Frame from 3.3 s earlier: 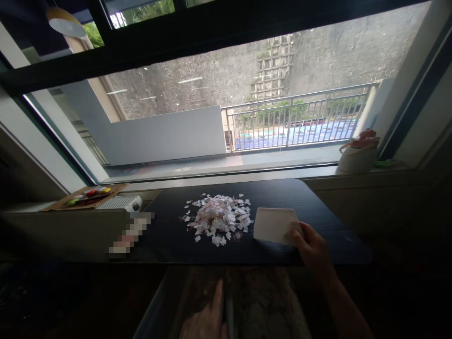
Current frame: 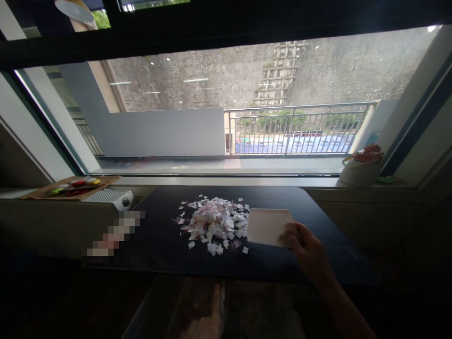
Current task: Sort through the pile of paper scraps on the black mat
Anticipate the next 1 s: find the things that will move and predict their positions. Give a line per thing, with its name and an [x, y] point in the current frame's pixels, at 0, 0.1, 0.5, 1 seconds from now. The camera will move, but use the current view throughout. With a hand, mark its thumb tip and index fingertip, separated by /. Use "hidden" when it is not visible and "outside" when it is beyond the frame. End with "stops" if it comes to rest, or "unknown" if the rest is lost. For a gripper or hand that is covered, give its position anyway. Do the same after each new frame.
white plastic scraper card: [269, 227] [267, 232] [271, 239] [270, 249]
small square white paper scrap: [245, 250] [245, 250] [246, 263] [245, 273]
right hand: [286, 232]/[283, 229] [284, 235]/[280, 231] [288, 243]/[284, 239] [288, 251]/[284, 247]

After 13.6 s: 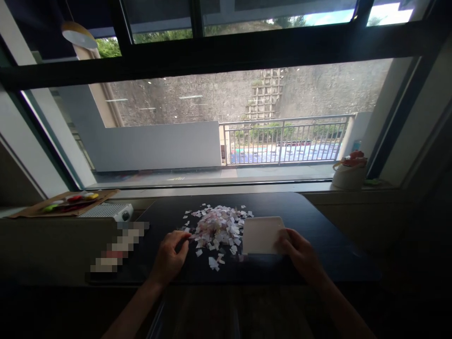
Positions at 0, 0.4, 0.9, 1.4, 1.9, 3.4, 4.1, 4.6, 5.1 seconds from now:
white plastic scraper card: [263, 235] [266, 232] [266, 232] [253, 245] [238, 256] [238, 247] [239, 248] [231, 257] [241, 239]
larger white paper scrap: [213, 264] [213, 264] [213, 264] [213, 264] [213, 264] [213, 263] [213, 254] hidden hidden
left hand: [189, 242]/[193, 237] [224, 266]/[235, 262] [224, 266]/[232, 266] [181, 237]/[184, 233] [182, 237]/[185, 232] [188, 249]/[193, 244] [188, 248]/[193, 245] [188, 248]/[193, 245] [192, 256]/[200, 252]
right hand: [280, 234]/[277, 231] [282, 234]/[278, 231] [283, 235]/[279, 231] [270, 246]/[267, 242] [256, 250]/[253, 247] [251, 248]/[250, 243] [252, 248]/[251, 244] [247, 253]/[245, 250] [257, 242]/[255, 237]

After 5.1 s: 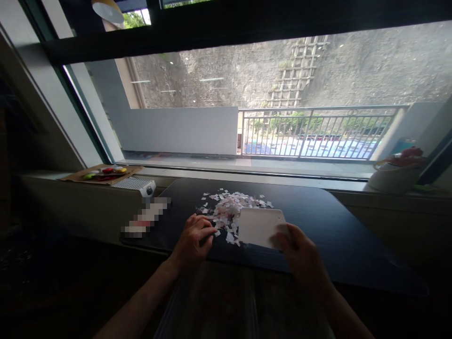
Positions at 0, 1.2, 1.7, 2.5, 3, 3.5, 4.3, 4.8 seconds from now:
white plastic scraper card: [261, 228] [275, 230] [267, 233] [267, 229] [274, 235] [278, 235] [280, 252] [270, 250]
right hand: [279, 234]/[276, 228] [289, 239]/[285, 233] [283, 238]/[279, 234] [284, 236]/[279, 231] [293, 241]/[289, 236] [294, 243]/[292, 237] [297, 258]/[294, 255] [289, 254]/[287, 249]

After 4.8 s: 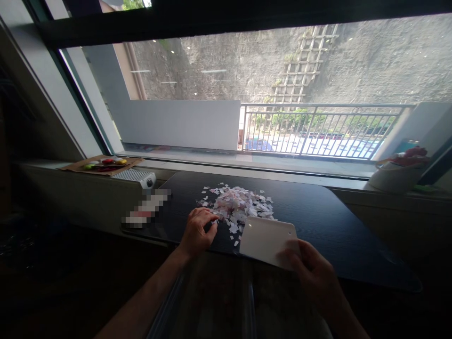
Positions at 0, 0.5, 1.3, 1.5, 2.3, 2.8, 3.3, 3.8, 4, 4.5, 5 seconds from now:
white plastic scraper card: [268, 242] [267, 232] [273, 232] [264, 232] [266, 228] [267, 229] [264, 230] [275, 235] [288, 231] [293, 233] [295, 242]
small white paper scrap: [236, 243] [236, 243] [236, 243] [236, 243] [236, 243] [244, 246] [246, 249] [252, 253] [253, 252] [273, 260] hidden
left hand: [215, 223]/[220, 220] [216, 240]/[225, 238] [212, 260]/[219, 262] [211, 245]/[212, 246] [204, 216]/[207, 214] stops
right hand: [287, 247]/[285, 242] [284, 239]/[281, 235] [290, 238]/[286, 234] [282, 238]/[279, 234] [280, 234]/[277, 230] [287, 236]/[283, 232] [286, 235]/[281, 232] [297, 238]/[291, 236] [306, 236]/[300, 233] [316, 236]/[309, 233] [318, 242]/[313, 240]

